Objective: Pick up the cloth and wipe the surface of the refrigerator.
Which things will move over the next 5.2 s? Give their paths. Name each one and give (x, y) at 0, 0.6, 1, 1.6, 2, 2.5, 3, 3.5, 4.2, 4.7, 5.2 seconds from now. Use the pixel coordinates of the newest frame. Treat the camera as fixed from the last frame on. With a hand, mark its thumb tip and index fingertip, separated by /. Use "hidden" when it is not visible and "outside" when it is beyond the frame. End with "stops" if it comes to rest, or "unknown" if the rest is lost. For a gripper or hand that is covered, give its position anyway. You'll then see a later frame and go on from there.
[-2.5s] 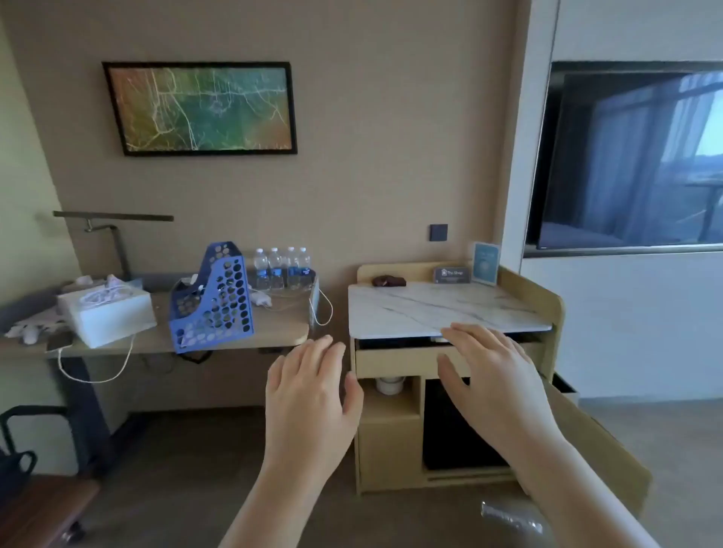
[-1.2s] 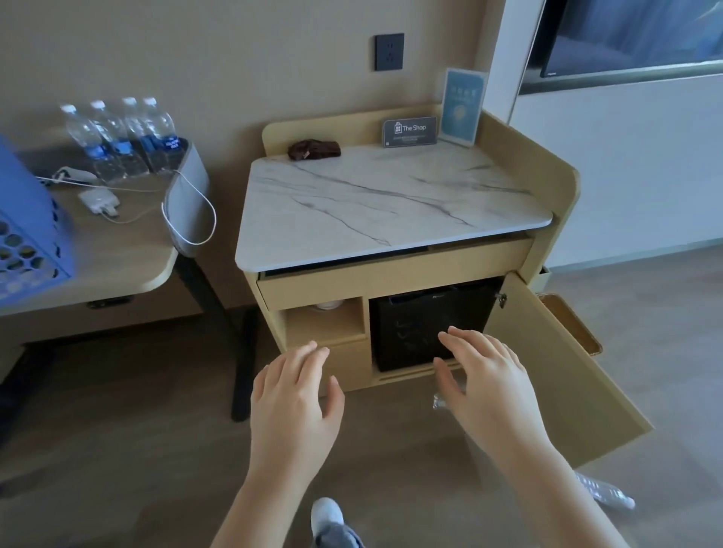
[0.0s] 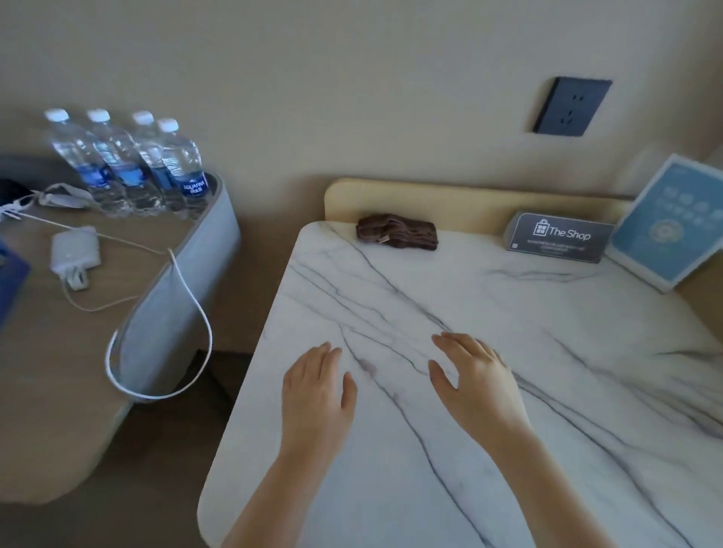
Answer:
folded dark brown cloth: (396, 232) (396, 232) (396, 232) (401, 244) (420, 306) (427, 331) (426, 335) (433, 395) outside outside hidden
left hand: (343, 387)/(338, 360) (359, 328)/(344, 310) (361, 333)/(347, 314) (362, 330)/(348, 313) (361, 332)/(349, 315) (364, 368)/(352, 348) (362, 368)/(353, 348) (344, 436)/(341, 406) outside outside outside
right hand: (435, 367)/(437, 342) (413, 265)/(416, 243) (409, 251)/(412, 226) (415, 259)/(416, 242) (431, 337)/(437, 313) (423, 341)/(435, 319) (391, 340)/(394, 299) (400, 390)/(404, 347) outside outside outside

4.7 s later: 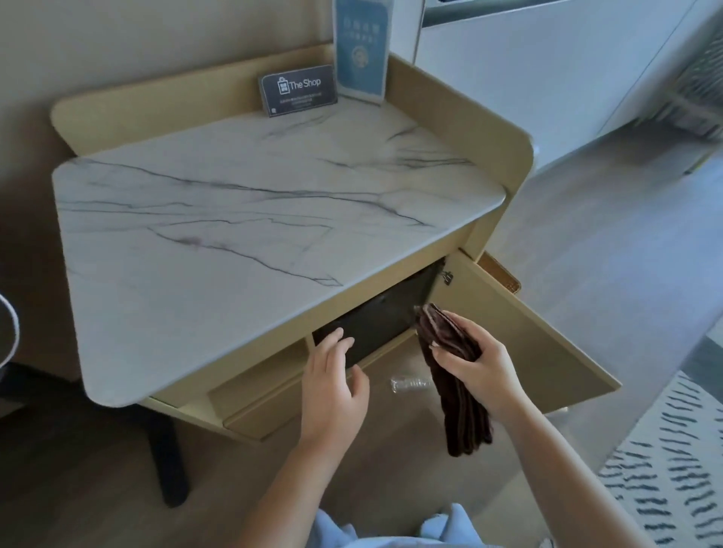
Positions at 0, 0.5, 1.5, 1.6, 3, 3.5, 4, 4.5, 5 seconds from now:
folded dark brown cloth: (456, 379) (587, 378) (437, 340) (432, 333) (386, 328) (409, 303) (399, 310) (415, 302) (402, 313)
left hand: (354, 368)/(354, 340) (452, 390)/(444, 364) (362, 379)/(344, 364) (363, 378)/(345, 364) (346, 330)/(336, 325) (362, 323)/(352, 313) stops
right hand: (435, 352)/(437, 315) (548, 353)/(555, 319) (412, 336)/(405, 307) (410, 330)/(402, 303) (381, 328)/(390, 309) (401, 299)/(418, 285) (393, 306)/(401, 293) (404, 298)/(418, 283) (397, 308)/(402, 295)

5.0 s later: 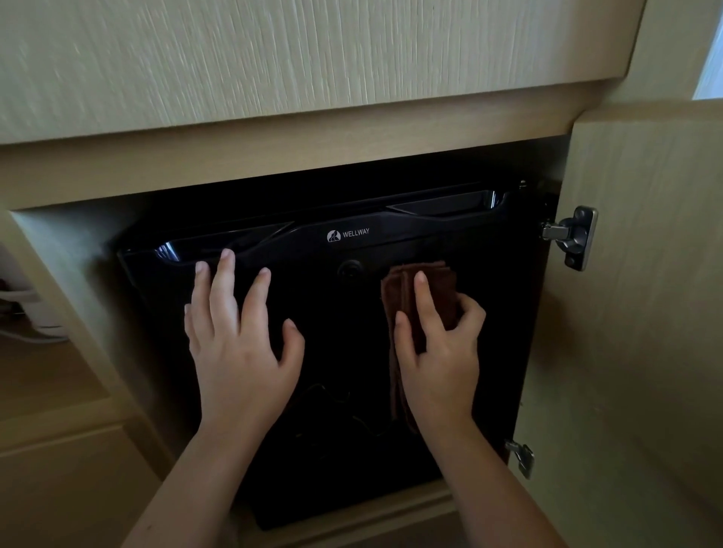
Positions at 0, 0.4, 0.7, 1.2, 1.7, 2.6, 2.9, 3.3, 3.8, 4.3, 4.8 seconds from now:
folded dark brown cloth: (416, 330) (481, 291) (407, 305) (356, 336) (355, 308) (322, 329) (325, 305) (276, 319) (165, 353) (162, 342) (265, 316)
left hand: (287, 323)/(266, 276) (280, 322)/(259, 276) (281, 320)/(260, 276) (277, 316)/(254, 270) (196, 329)/(163, 276) (175, 341)/(135, 270) (160, 341)/(123, 279) (79, 343)/(50, 287) (79, 367)/(41, 301) (82, 373)/(39, 301) (91, 372)/(51, 303)
right hand: (399, 311)/(420, 270) (469, 268)/(501, 232) (399, 282)/(416, 242) (340, 319)/(352, 274) (344, 289)/(361, 245) (311, 303)/(323, 262) (308, 281)/(326, 240) (264, 295)/(276, 252) (148, 359)/(141, 315) (141, 328)/(147, 287) (243, 292)/(253, 255)

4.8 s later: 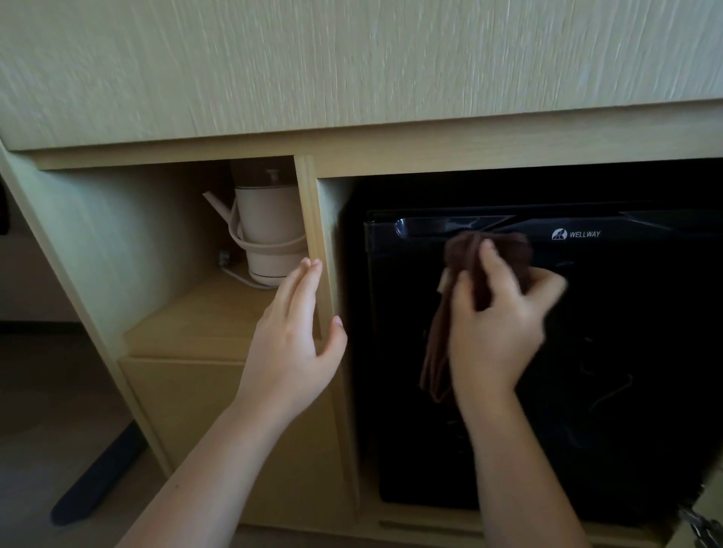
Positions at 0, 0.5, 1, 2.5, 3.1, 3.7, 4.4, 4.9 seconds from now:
folded dark brown cloth: (477, 299) (510, 337) (400, 379) (439, 349) (481, 361) (522, 370) (495, 407) (527, 408)
left hand: (336, 314)/(320, 254) (369, 313)/(353, 263) (365, 334)/(352, 283) (356, 340)/(353, 297) (392, 347)/(364, 299) (425, 350)/(367, 294) (423, 340)/(369, 292) (429, 349)/(374, 293)
right hand: (459, 273)/(476, 241) (492, 314)/(510, 281) (386, 390)/(385, 353) (426, 331)/(433, 303) (466, 345)/(476, 317) (506, 350)/(519, 320) (479, 384)/(488, 356) (515, 382)/(531, 357)

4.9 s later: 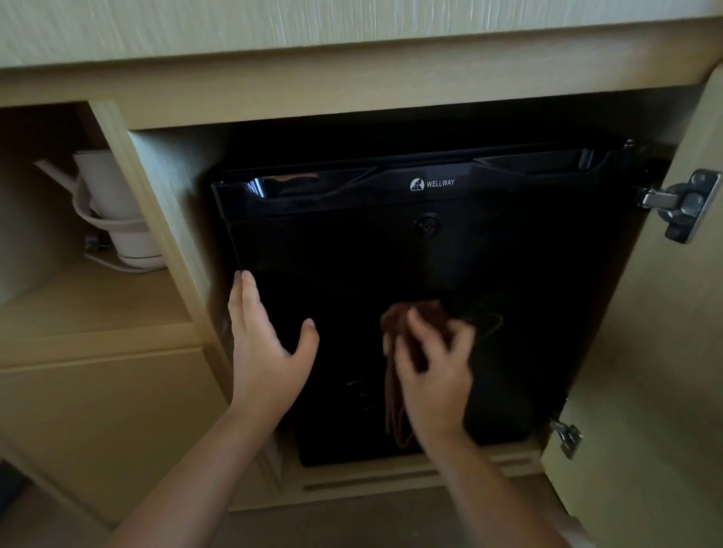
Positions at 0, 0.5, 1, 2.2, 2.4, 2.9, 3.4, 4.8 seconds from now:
folded dark brown cloth: (409, 359) (468, 342) (500, 331) (546, 324) (542, 330) (538, 338) (532, 349) (504, 380)
left hand: (310, 317)/(244, 264) (374, 328)/(342, 266) (427, 336)/(410, 288) (436, 345)/(439, 293) (439, 352)/(441, 300) (368, 362)/(336, 295) (347, 369)/(258, 322) (337, 402)/(261, 323)
right hand: (399, 337)/(412, 311) (455, 323)/(470, 297) (490, 308)/(507, 282) (576, 280)/(601, 264) (577, 283)/(597, 270) (559, 297)/(583, 280) (552, 311)/(575, 296) (498, 353)/(519, 333)

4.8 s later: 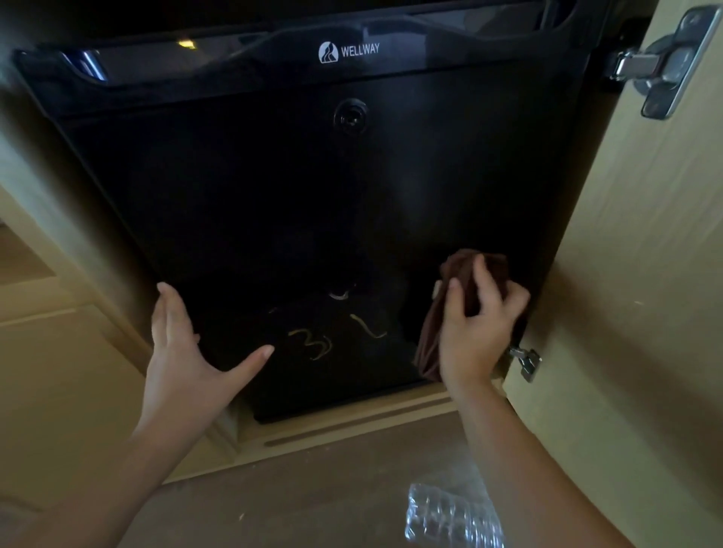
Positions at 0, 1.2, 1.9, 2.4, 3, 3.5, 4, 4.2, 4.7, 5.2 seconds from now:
folded dark brown cloth: (461, 311) (356, 329) (298, 346) (310, 336) (270, 351) (218, 364) (200, 361) (232, 429) (304, 375) (365, 344)
left hand: (269, 354)/(163, 272) (251, 348)/(155, 274) (229, 361)/(155, 276) (219, 365)/(154, 276) (206, 375)/(155, 279) (129, 408)/(104, 318) (110, 413)/(106, 337) (120, 410)/(117, 337) (238, 373)/(186, 309) (263, 381)/(179, 311)
right hand: (454, 282)/(477, 258) (335, 317)/(360, 290) (275, 332)/(301, 300) (291, 320)/(314, 294) (252, 340)/(269, 309) (196, 349)/(212, 320) (182, 343)/(193, 314) (222, 405)/(226, 382) (290, 362)/(300, 339) (357, 324)/(371, 301)

